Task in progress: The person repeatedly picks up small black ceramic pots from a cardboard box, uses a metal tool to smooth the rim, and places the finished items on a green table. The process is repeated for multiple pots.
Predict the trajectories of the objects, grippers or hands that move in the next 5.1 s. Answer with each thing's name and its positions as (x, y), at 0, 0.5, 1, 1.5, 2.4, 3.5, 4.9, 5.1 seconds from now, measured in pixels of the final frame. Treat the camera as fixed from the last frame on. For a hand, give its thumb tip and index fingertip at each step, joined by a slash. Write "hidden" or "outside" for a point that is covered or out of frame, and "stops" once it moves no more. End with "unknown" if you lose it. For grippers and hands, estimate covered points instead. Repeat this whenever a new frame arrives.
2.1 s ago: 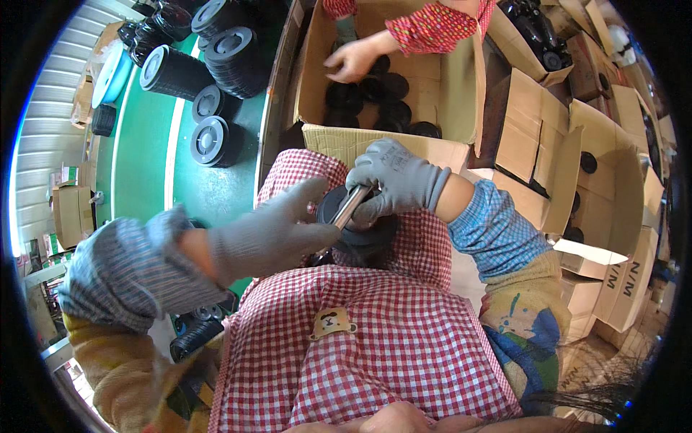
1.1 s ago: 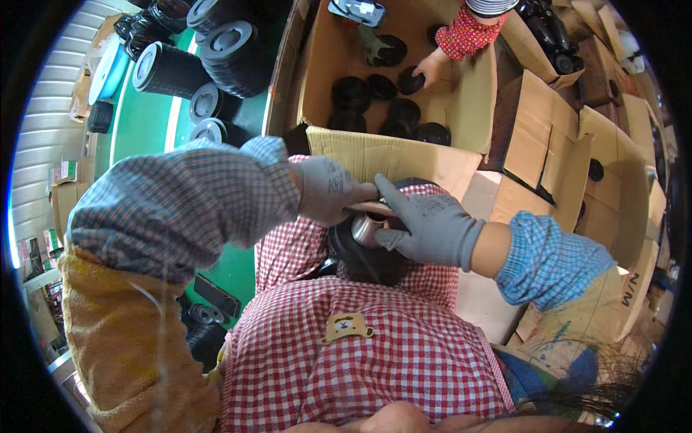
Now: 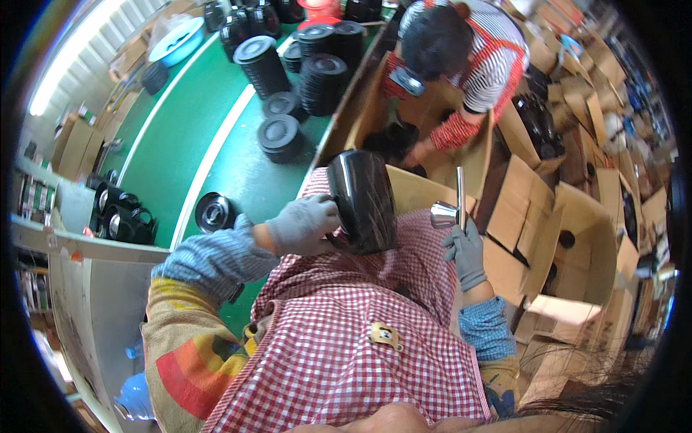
metal T-handle tool: (453, 212) (267, 180) (264, 171) stops
glossy black jug: (362, 202) (193, 109) (210, 64) (217, 57) stops
glossy black jug: (114, 201) (114, 201) (114, 201) (103, 197) (231, 87) (391, 232) (401, 232) (400, 231)
round black plastic base cap: (278, 132) (278, 132) (278, 132) (278, 132) hidden (278, 130) (401, 231) (400, 230)
left hand: (321, 241)/(324, 226) (190, 117)/(193, 122) (215, 69)/(214, 75) (127, 165)/(111, 166) (225, 126)/(224, 118) (281, 148)/(274, 129) (393, 214)/(407, 218) (391, 216)/(405, 219)
right hand: (452, 222)/(452, 211) (280, 190)/(275, 167) (355, 185)/(350, 169) (394, 194)/(393, 180) (374, 153)/(374, 126) (394, 250)/(394, 218) (413, 232)/(414, 233) (412, 232)/(413, 234)

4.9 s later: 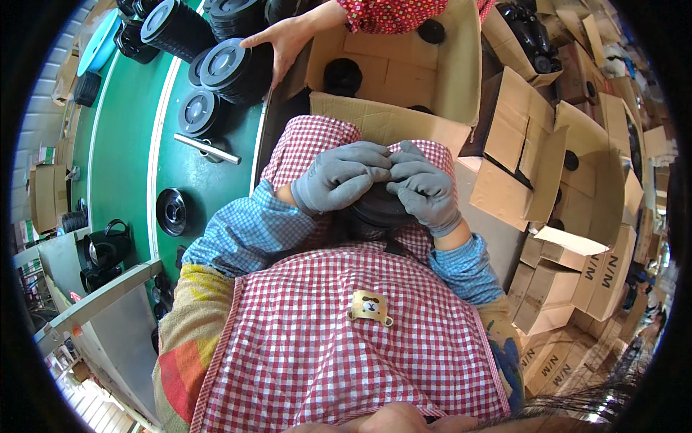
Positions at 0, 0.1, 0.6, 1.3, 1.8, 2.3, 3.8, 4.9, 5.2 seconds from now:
round black plastic base cap: (378, 198) (377, 197) (375, 201) (397, 194) (375, 197) (369, 202) hidden (379, 187) (373, 184)
left hand: (365, 178)/(385, 177) (363, 182)/(382, 179) (364, 180)/(383, 173) (385, 240)/(400, 160) (366, 160)/(385, 150) (364, 163)/(382, 158) (406, 163)/(408, 153) (244, 138)/(240, 123) (184, 166)/(172, 143)
right hand: (395, 191)/(397, 194) (395, 192)/(396, 194) (393, 189)/(388, 189) (417, 164)/(393, 143) (387, 206)/(382, 155) (382, 204)/(377, 167) (342, 243)/(315, 206) (413, 186)/(421, 138) (404, 187)/(416, 142)

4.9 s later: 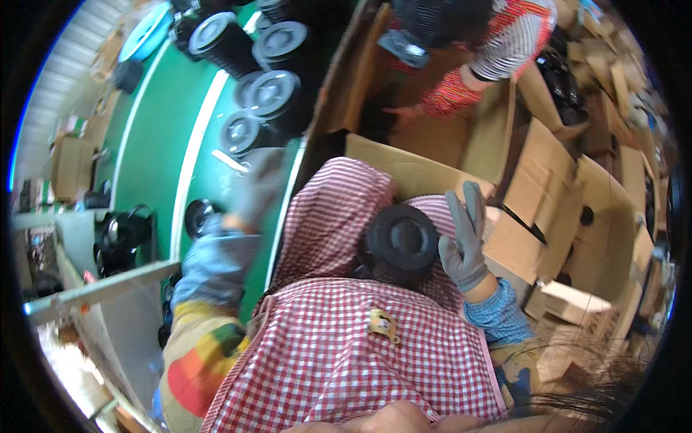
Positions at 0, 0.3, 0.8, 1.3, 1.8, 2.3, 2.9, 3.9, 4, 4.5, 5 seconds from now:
metal T-handle tool: (230, 162) (230, 162) (272, 178) (406, 219) (405, 224) (401, 225) (413, 210) (403, 211) stops
round black plastic base cap: (402, 238) (398, 235) (405, 252) (400, 245) (398, 246) (397, 230) (396, 221) (414, 235) (412, 235) (400, 234) (394, 226)
left hand: (282, 169)/(280, 155) (217, 181)/(208, 156) (235, 200)/(234, 192) (376, 218)/(379, 198) (386, 217)/(384, 205) (420, 173)/(422, 169) (454, 298)/(450, 282) (398, 232)/(389, 210) (401, 234)/(393, 212) (374, 220)/(402, 206) (380, 205)/(394, 200)
right hand: (433, 241)/(446, 197) (425, 240)/(440, 201) (394, 241)/(399, 195) (435, 227)/(425, 195) (425, 238)/(417, 204) (419, 238)/(391, 180) (435, 178)/(387, 176) (408, 230)/(415, 201) (412, 230)/(416, 203) (408, 237)/(404, 199) (409, 226)/(397, 208)

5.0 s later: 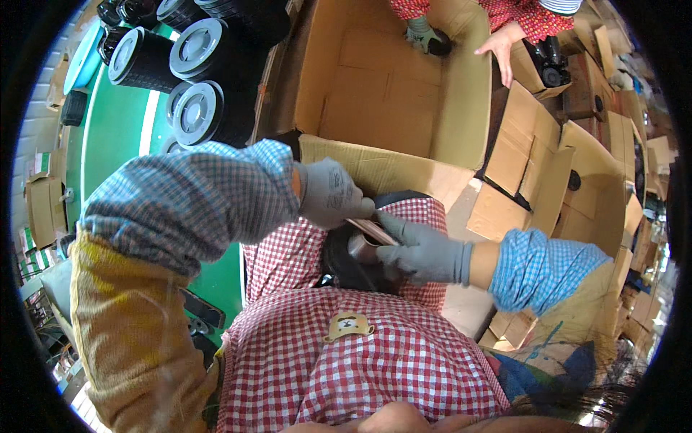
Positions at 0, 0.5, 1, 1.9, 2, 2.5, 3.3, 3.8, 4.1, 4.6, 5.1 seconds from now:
metal T-handle tool: (368, 237) (421, 209) (439, 234) (372, 214) (378, 218) (374, 231) (384, 222) (433, 219) (465, 212) (219, 200) (195, 214)
glossy black jug: (357, 267) (357, 267) (352, 243) (361, 251) (361, 251) (361, 251) (361, 251) (361, 251) (341, 226) (89, 180) (112, 82)
round black plastic base cap: (358, 252) (369, 242) (356, 212) (364, 243) (366, 243) (360, 245) (364, 228) (371, 233) (340, 187) hidden hidden
left hand: (342, 218)/(359, 208) (314, 173)/(330, 135) (314, 278)/(313, 274) (349, 192)/(361, 176) (356, 192)/(368, 181) (368, 192)/(362, 195) (416, 199)/(403, 200) (313, 285)/(328, 282) (297, 266)/(301, 260) (95, 224)/(97, 210) (115, 83)/(117, 87)
right hand: (374, 257)/(360, 227) (422, 230)/(415, 203) (432, 250)/(441, 218) (389, 233)/(384, 204) (392, 237)/(397, 220) (381, 253)/(388, 214) (331, 291)/(306, 261) (427, 244)/(449, 189) (455, 234)/(471, 191) (254, 205)/(213, 191) (256, 223)/(238, 200)

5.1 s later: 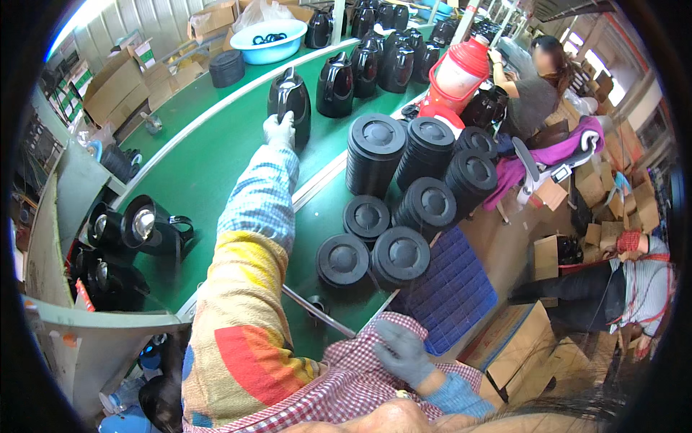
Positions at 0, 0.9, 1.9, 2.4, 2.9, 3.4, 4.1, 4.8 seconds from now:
glossy black jug: (152, 227) (155, 223) (431, 409) (439, 401) (440, 404) (440, 404) (432, 413) (427, 409)
round black plastic base cap: (343, 260) (343, 260) (343, 260) (344, 257) (312, 234) (484, 409) (464, 410) (462, 408)
left hand: (291, 111)/(289, 116) (166, 238)/(154, 228) (406, 387)/(427, 388) (351, 277)/(339, 240) (289, 248)/(292, 228) (481, 385)/(485, 376) (457, 394)/(460, 396) (453, 386)/(455, 383)
right hand: (376, 349)/(374, 327) (447, 363)/(449, 347) (452, 413)/(466, 397) (438, 405)/(451, 388) (493, 391)/(501, 375) (493, 409)/(478, 392) (461, 404)/(458, 404) (464, 410)/(460, 399)

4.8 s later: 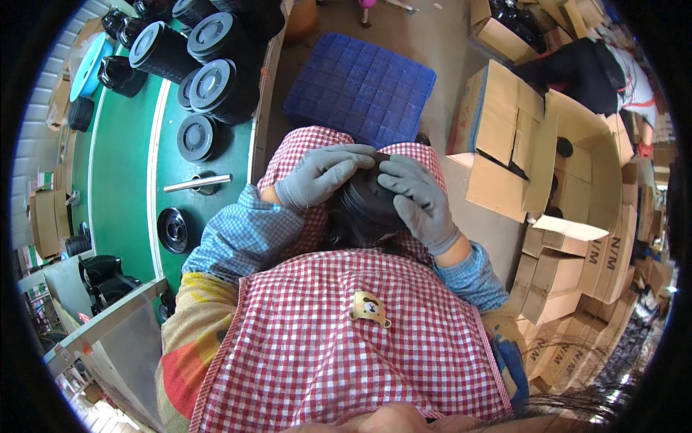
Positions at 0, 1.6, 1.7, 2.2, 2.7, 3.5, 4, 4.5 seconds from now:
glossy black jug: (364, 218) (360, 221) (360, 221) (360, 221) (360, 221) (360, 221) (360, 221) (373, 197)
round black plastic base cap: (373, 193) (388, 200) (370, 192) (379, 187) (380, 184) (367, 191) (377, 185) (373, 176)
left hand: (352, 170)/(368, 167) (380, 219)/(396, 154) (371, 191)/(370, 128) (366, 188)/(357, 129) (368, 185)/(361, 125) (382, 152)/(385, 147) (392, 171)/(400, 158) (322, 126)/(324, 119)
right hand: (397, 198)/(386, 185) (408, 184)/(393, 153) (395, 211)/(383, 173) (394, 224)/(383, 178) (389, 237)/(373, 191) (367, 241)/(331, 191) (376, 213)/(360, 178) (394, 221)/(378, 158)

